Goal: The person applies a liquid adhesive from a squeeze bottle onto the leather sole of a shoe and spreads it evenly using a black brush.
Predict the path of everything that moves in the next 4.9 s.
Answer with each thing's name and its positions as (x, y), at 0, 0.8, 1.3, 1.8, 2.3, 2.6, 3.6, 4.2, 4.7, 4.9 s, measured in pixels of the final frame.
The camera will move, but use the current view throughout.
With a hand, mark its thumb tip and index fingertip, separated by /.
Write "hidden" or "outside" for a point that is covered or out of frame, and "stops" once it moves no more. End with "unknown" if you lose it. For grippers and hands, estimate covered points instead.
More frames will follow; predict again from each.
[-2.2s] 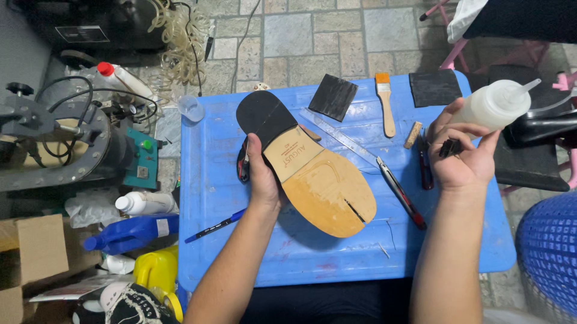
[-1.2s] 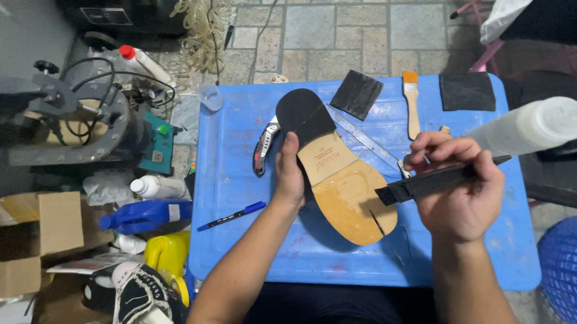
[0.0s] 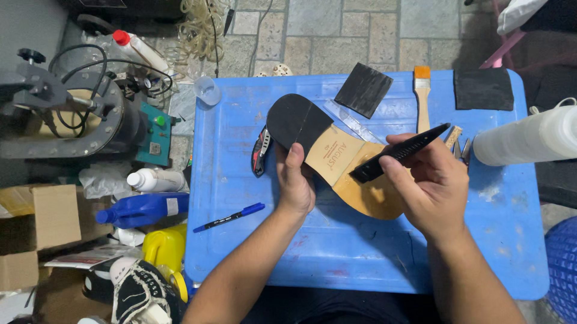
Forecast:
shoe with tan leather sole and black heel: (338, 157) (340, 160) (340, 161) (339, 163) (338, 165) (338, 165) (335, 163) (317, 158) (315, 161) (311, 158)
black brush: (399, 153) (395, 154) (406, 153) (416, 145) (417, 143) (425, 141) (440, 148) (410, 187) (411, 192) (400, 200)
left hand: (296, 146)/(293, 121) (298, 148)/(296, 122) (297, 151)/(293, 125) (299, 151)/(299, 126) (296, 152)/(299, 126) (297, 151)/(300, 126) (286, 149)/(304, 128) (270, 128)/(293, 119) (270, 128)/(298, 121) (265, 126)/(295, 119)
right hand: (385, 163)/(392, 141) (389, 160)/(396, 139) (395, 160)/(404, 141) (403, 152)/(413, 133) (411, 146)/(423, 132) (415, 144)/(429, 127) (423, 146)/(438, 135) (392, 184)/(391, 176) (395, 193)/(393, 184) (396, 203)/(388, 190)

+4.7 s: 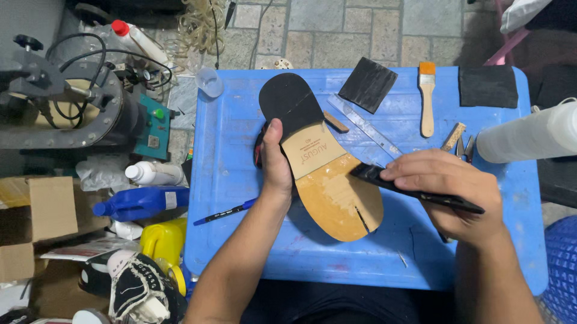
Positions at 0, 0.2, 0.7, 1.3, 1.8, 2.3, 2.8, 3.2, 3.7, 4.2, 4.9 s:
shoe with tan leather sole and black heel: (317, 157) (314, 154) (304, 153) (309, 152) (311, 151) (311, 150) (306, 148) (306, 145) (306, 145) (314, 149) (314, 148)
white glue squeeze bottle: (529, 136) (529, 136) (529, 136) (529, 136) (529, 136) (529, 136) (529, 136) (529, 136) (576, 118) (551, 117) (475, 99)
black brush: (417, 189) (405, 196) (418, 205) (366, 202) (352, 201) (383, 193) (402, 212) (508, 214) (492, 167) (484, 159) (468, 151)
left hand: (273, 123)/(301, 116) (267, 121)/(298, 114) (256, 120)/(291, 114) (265, 118)/(292, 116) (268, 119)/(290, 116) (265, 120)/(292, 115) (259, 118)/(291, 111) (252, 115)/(298, 106) (254, 112)/(299, 102) (269, 114)/(301, 107) (267, 112)/(298, 110)
right hand: (400, 190)/(398, 180) (401, 200)/(393, 187) (404, 202)/(398, 193) (365, 204)/(356, 187) (354, 208)/(341, 191) (375, 203)/(366, 188) (396, 214)/(391, 203) (493, 215)/(508, 210) outside/(506, 114) outside/(522, 105) (436, 135)/(445, 115)

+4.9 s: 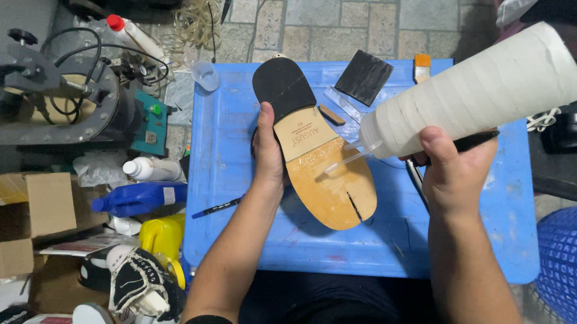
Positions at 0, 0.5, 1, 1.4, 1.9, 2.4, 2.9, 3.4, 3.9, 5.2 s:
white glue squeeze bottle: (469, 95) (451, 97) (468, 106) (477, 120) (486, 143) (481, 149) (472, 116) (479, 104) (562, 107) (535, 120)
black brush: (462, 146) (451, 148) (468, 158) (480, 171) (490, 189) (481, 193) (445, 169) (438, 167) (502, 144) (389, 171)
left hand: (262, 107)/(294, 105) (260, 107)/(294, 104) (255, 105)/(295, 101) (253, 104)/(294, 102) (252, 105)/(294, 102) (255, 104)/(296, 103) (260, 106)/(297, 104) (255, 105)/(312, 108) (248, 108)/(312, 103) (268, 104)/(309, 106)
right hand: (431, 130)/(440, 110) (415, 133)/(427, 115) (433, 142)/(452, 119) (446, 155)/(458, 138) (457, 176)/(468, 154) (452, 185)/(466, 151) (466, 141)/(434, 124) (532, 114)/(466, 101) outside/(539, 95) (394, 191)/(397, 170)

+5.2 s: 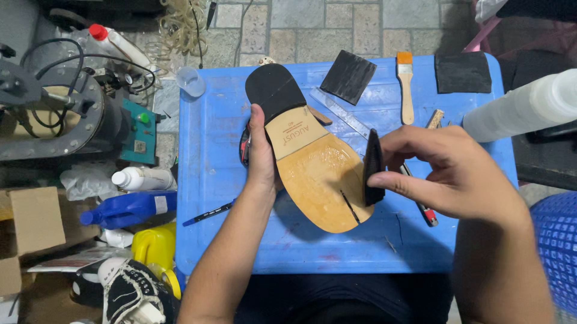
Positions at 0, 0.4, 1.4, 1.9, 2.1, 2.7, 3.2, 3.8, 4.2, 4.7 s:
shoe with tan leather sole and black heel: (305, 147) (307, 147) (304, 150) (305, 145) (303, 145) (303, 148) (303, 151) (295, 149) (290, 147) (284, 145)
black brush: (372, 167) (365, 167) (403, 144) (363, 176) (381, 177) (397, 174) (419, 121) (425, 131) (417, 142) (434, 149)
left hand: (253, 107)/(294, 107) (253, 108)/(296, 108) (249, 114)/(296, 111) (253, 121)/(283, 111) (250, 125)/(280, 111) (244, 131)/(287, 114) (242, 130)/(290, 110) (233, 128)/(281, 106) (226, 128)/(273, 104) (222, 127)/(265, 101)
right hand: (378, 186)/(380, 165) (367, 180)/(373, 157) (382, 150)/(410, 138) (350, 172)/(371, 165) (356, 170)/(380, 171) (379, 175)/(404, 161) (402, 126)/(424, 114) (410, 135)/(433, 125) (416, 140)/(436, 133) (428, 150)/(446, 142)

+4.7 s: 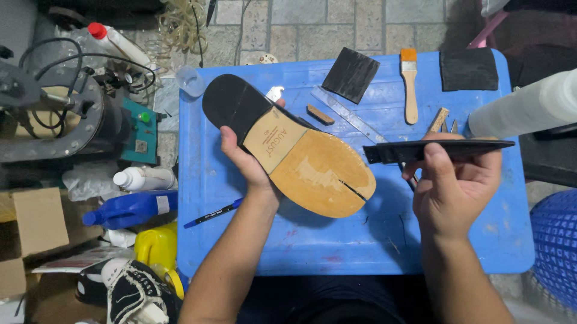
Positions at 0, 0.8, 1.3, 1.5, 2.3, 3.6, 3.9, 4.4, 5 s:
shoe with tan leather sole and black heel: (284, 146) (274, 141) (268, 140) (269, 139) (270, 139) (276, 136) stops
black brush: (437, 149) (433, 164) (423, 177) (431, 176) (430, 180) (395, 194) (391, 200) (406, 214) (428, 182)
left hand: (220, 129)/(263, 101) (207, 131)/(247, 99) (200, 133)/(247, 101) (200, 134)/(246, 102) (202, 136)/(249, 102) (213, 132)/(255, 106) stops
right hand: (431, 151)/(450, 143) (430, 165)/(448, 173) (422, 177)/(432, 188) (423, 174)/(432, 185) (423, 179)/(433, 189) (377, 184)/(395, 186) (375, 193)/(393, 194) (388, 199)/(410, 197) (410, 182)/(436, 183)

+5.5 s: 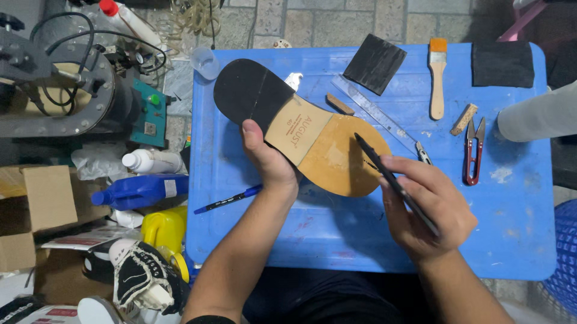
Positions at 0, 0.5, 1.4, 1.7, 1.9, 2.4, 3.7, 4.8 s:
black brush: (396, 184) (361, 199) (368, 180) (368, 181) (394, 177) (458, 131) (478, 172) (406, 201)
left hand: (244, 125)/(264, 103) (250, 129)/(257, 102) (258, 131)/(265, 104) (260, 132)/(266, 105) (260, 135)/(265, 105) (255, 123)/(282, 101) (238, 119)/(279, 88) (249, 134)/(270, 107)
right hand: (375, 180)/(397, 180) (352, 187)/(371, 183) (364, 181)/(380, 181) (361, 183)/(380, 181) (376, 170)/(396, 171) (445, 134)/(465, 127) (470, 167)/(506, 166) (389, 184)/(415, 193)

